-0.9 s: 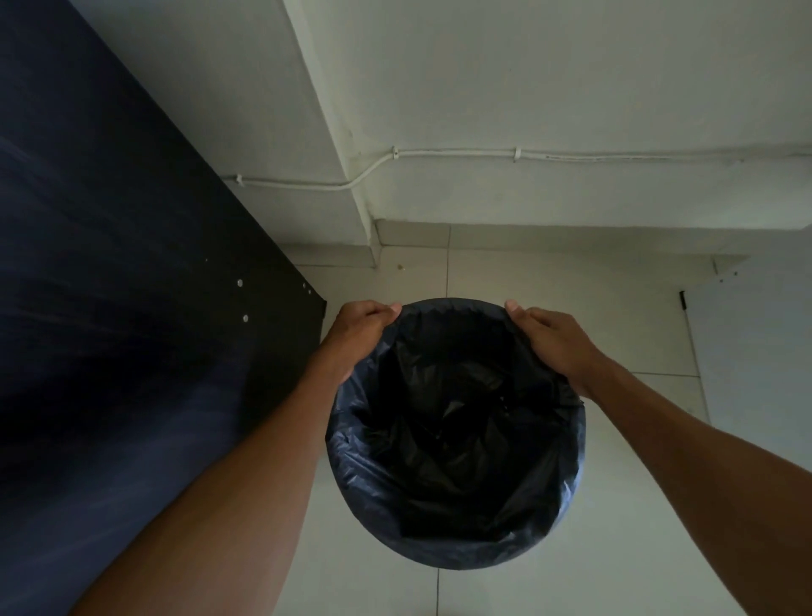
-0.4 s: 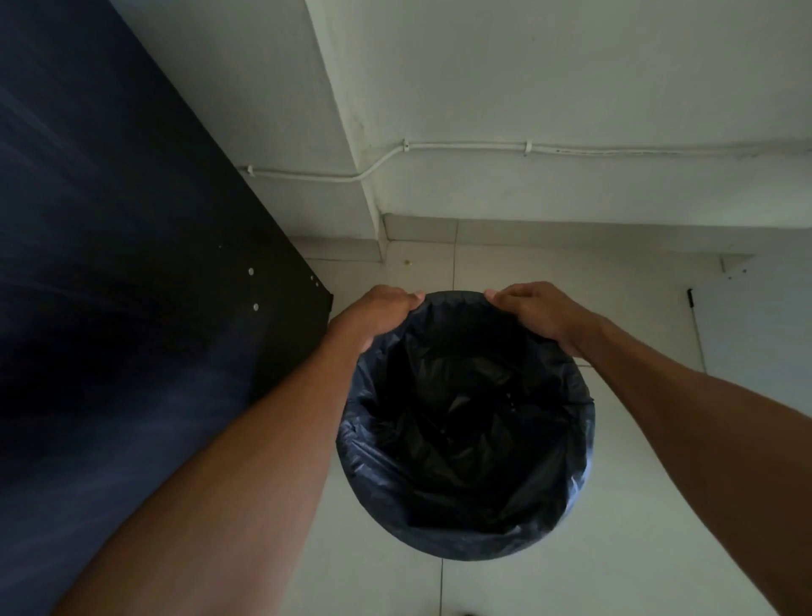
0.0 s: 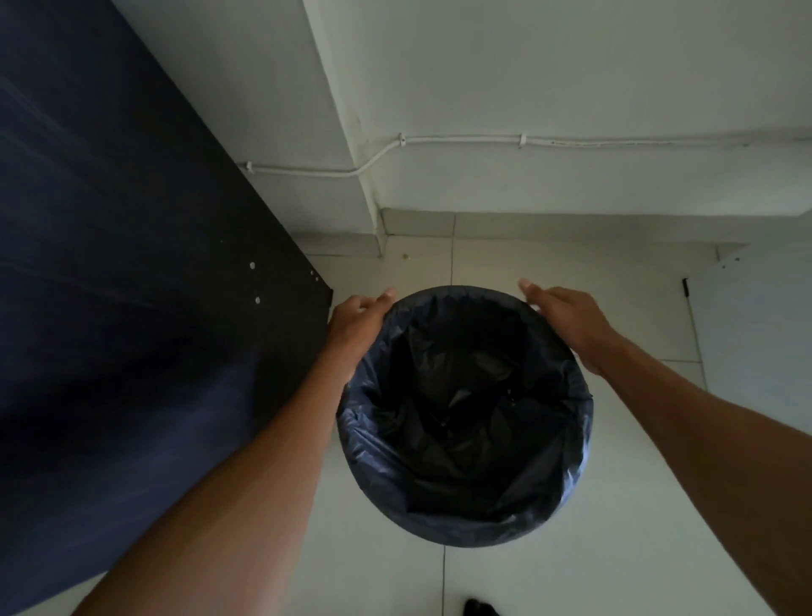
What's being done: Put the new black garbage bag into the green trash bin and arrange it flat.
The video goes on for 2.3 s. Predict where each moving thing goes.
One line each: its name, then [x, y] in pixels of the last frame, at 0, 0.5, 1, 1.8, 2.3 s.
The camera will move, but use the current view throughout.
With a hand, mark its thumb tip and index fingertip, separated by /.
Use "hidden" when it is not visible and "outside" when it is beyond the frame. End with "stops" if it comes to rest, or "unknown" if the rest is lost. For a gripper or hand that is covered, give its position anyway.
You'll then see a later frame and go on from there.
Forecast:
trash bin lined with black garbage bag: [464, 414] [467, 415] [464, 424] [435, 255] [432, 240]
left hand: [400, 283]/[391, 308] [355, 371]/[352, 366] [374, 431]/[341, 390] [363, 264]/[327, 236] [361, 252]/[325, 223]
right hand: [519, 279]/[519, 307] [581, 360]/[564, 378] [553, 446]/[593, 405] [500, 256]/[544, 225] [495, 242]/[540, 207]

